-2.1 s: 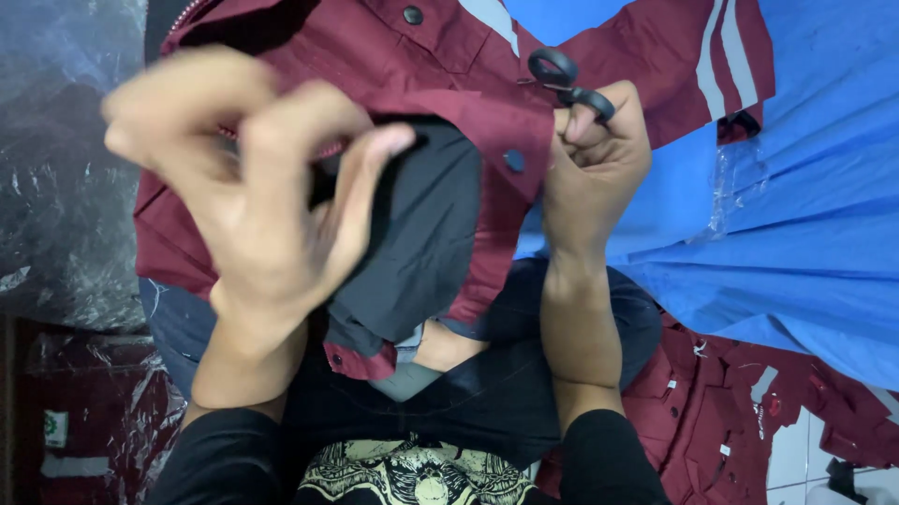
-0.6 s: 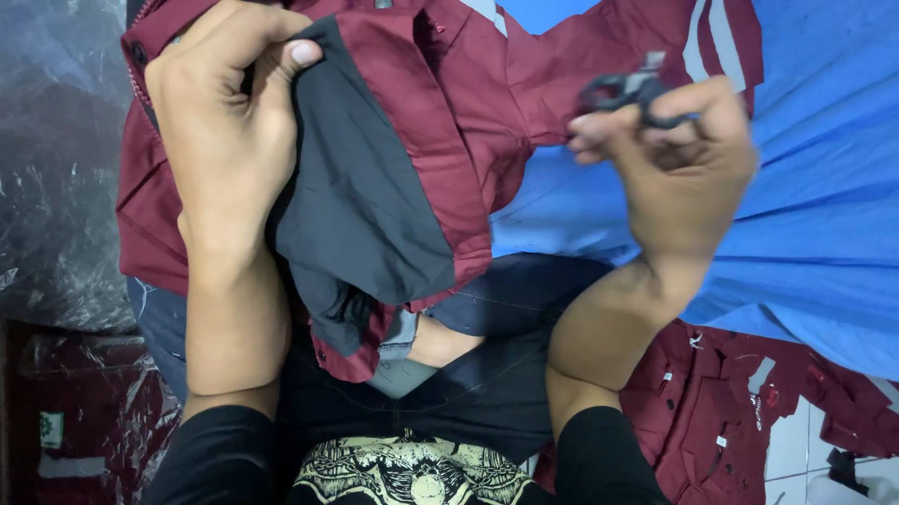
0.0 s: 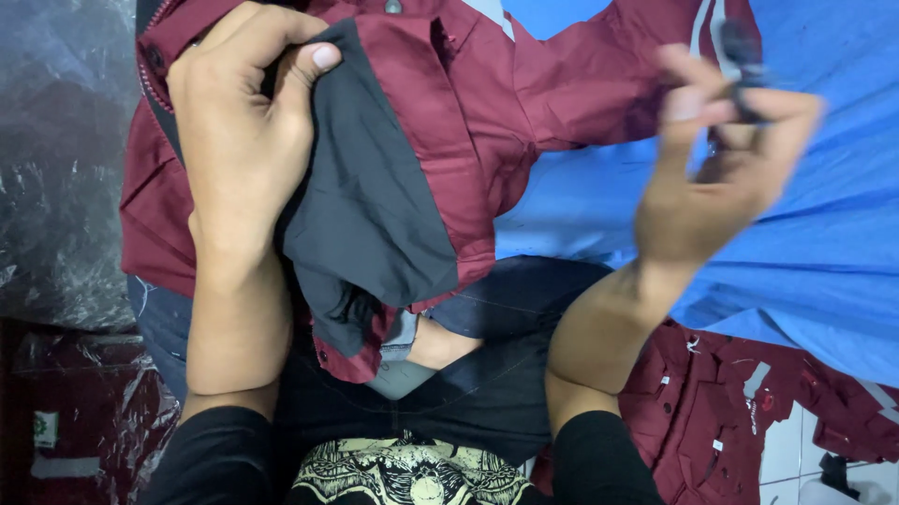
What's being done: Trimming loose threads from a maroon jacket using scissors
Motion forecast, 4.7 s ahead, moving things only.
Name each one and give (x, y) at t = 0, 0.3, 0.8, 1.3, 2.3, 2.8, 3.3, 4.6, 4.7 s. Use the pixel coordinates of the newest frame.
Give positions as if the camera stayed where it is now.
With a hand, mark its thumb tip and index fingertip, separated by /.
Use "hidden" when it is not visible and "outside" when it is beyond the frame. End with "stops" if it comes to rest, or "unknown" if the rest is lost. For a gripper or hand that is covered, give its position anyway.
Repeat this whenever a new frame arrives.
maroon jacket with dark lining: (393, 147) (380, 143) (371, 118) (384, 116) (384, 112) (375, 95) stops
small black-handled scissors: (740, 73) (509, 95) (523, 102) (508, 126) (540, 120) (646, 91) (538, 115) (541, 109) (557, 111)
left hand: (326, 39)/(327, 51) (347, 48)/(329, 27) (479, 198)/(404, 211) (404, 109)/(375, 151) (445, 180)/(382, 195) (436, 163)/(373, 190) (430, 162)/(407, 190) (455, 171)/(453, 182) (450, 166)/(448, 183)
right hand: (714, 92)/(729, 111) (452, 151)/(513, 147) (491, 132)/(545, 145) (465, 186)/(517, 160) (484, 163)/(556, 152) (539, 138)/(632, 155) (464, 188)/(522, 185) (484, 181)/(530, 178) (494, 192)/(546, 187)

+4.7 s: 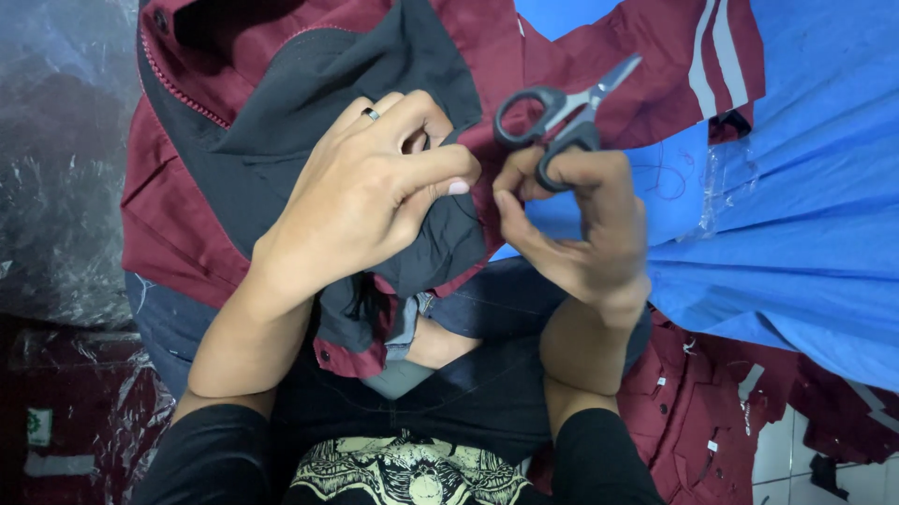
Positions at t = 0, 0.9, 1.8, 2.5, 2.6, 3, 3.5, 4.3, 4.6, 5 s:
maroon jacket with dark lining: (379, 98) (384, 109) (387, 111) (412, 142) (412, 142) (403, 139) (391, 143) (376, 118) (376, 139) (375, 135)
small black-handled scissors: (565, 115) (575, 203) (542, 213) (705, 122) (658, 133) (554, 152) (584, 111) (528, 120) (550, 122) (572, 113)
left hand: (457, 167)/(454, 184) (424, 160)/(450, 185) (442, 152)/(464, 187) (371, 84)/(388, 100) (318, 59)/(353, 94) (360, 76)/(378, 69) (505, 250)/(435, 238) (432, 144)/(416, 189) (461, 323)/(340, 357) (464, 217)/(431, 249)
right hand: (500, 194)/(552, 191) (573, 229)/(605, 206) (551, 234)/(577, 225) (640, 166)/(632, 168) (624, 185)/(612, 168) (526, 239)/(579, 188) (538, 188)/(610, 172) (467, 241)/(537, 200) (473, 227)/(562, 193) (492, 202)/(584, 175)

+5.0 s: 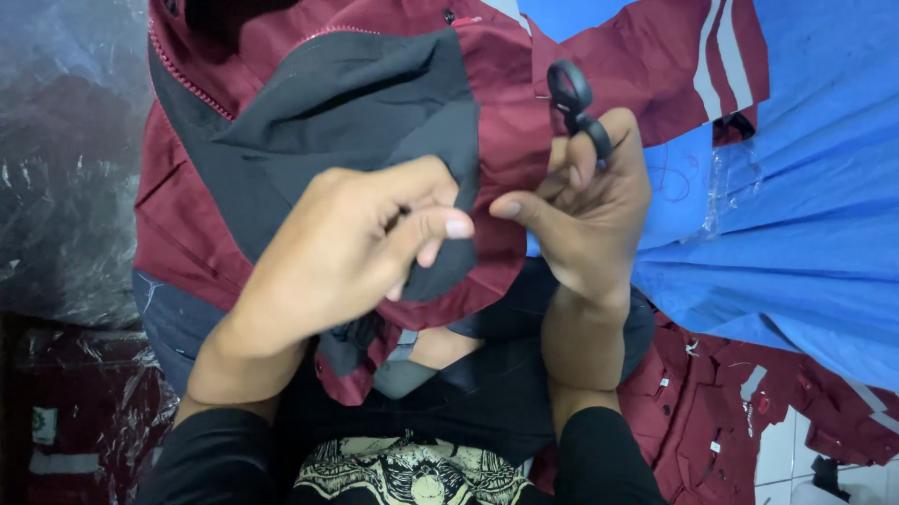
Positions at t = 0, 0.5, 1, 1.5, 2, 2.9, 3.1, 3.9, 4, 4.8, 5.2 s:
maroon jacket with dark lining: (379, 133) (389, 121) (379, 127) (383, 120) (394, 112) (397, 113) (396, 116) (409, 102) (405, 110) (382, 99) (377, 101)
small black-handled scissors: (576, 112) (537, 124) (548, 125) (552, 120) (551, 124) (586, 149) (633, 147) (537, 150) (535, 150) (547, 125) (554, 112)
left hand: (468, 216)/(435, 248) (431, 145)/(406, 178) (430, 213)/(402, 234) (427, 198)/(398, 225) (423, 184)/(403, 204) (435, 189)/(417, 202) (434, 187)/(415, 203) (460, 206)/(494, 170) (459, 201)/(472, 200) (460, 205)/(455, 215) (452, 210)/(445, 219)
right hand: (496, 201)/(588, 174) (477, 212)/(544, 197) (483, 206)/(566, 193) (488, 197)/(567, 185) (502, 212)/(556, 187) (516, 223)/(571, 212) (568, 198)/(623, 219) (479, 249)/(545, 224) (476, 244)/(546, 222) (484, 207)/(558, 192) (453, 219)/(547, 178)

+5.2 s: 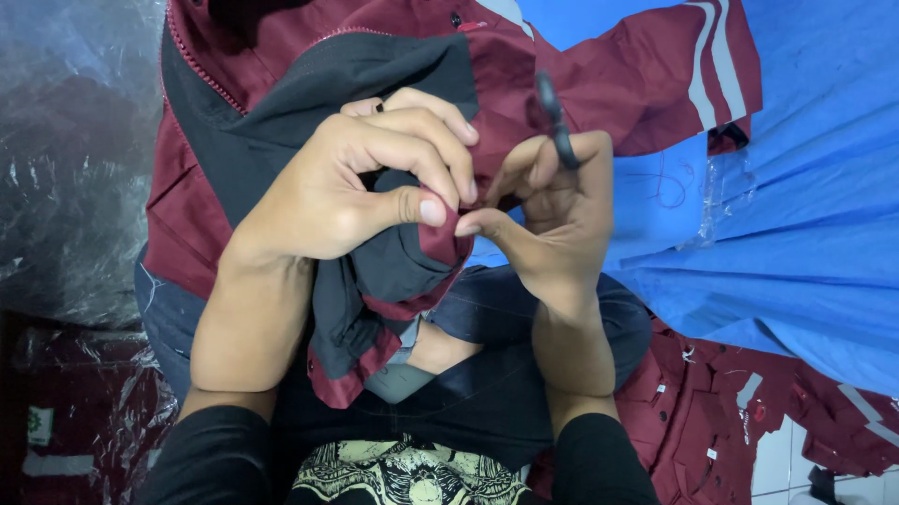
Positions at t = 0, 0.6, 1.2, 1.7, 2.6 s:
small black-handled scissors: (555, 119) (576, 162) (577, 157) (580, 167) (582, 184)
left hand: (457, 211)/(449, 220) (462, 191)/(445, 211) (474, 221)/(468, 200) (469, 224)/(474, 221) (431, 242)/(422, 247)
right hand: (457, 221)/(548, 182) (459, 217)/(526, 256) (495, 210)/(561, 218) (499, 219)/(567, 238) (573, 202)/(593, 236)

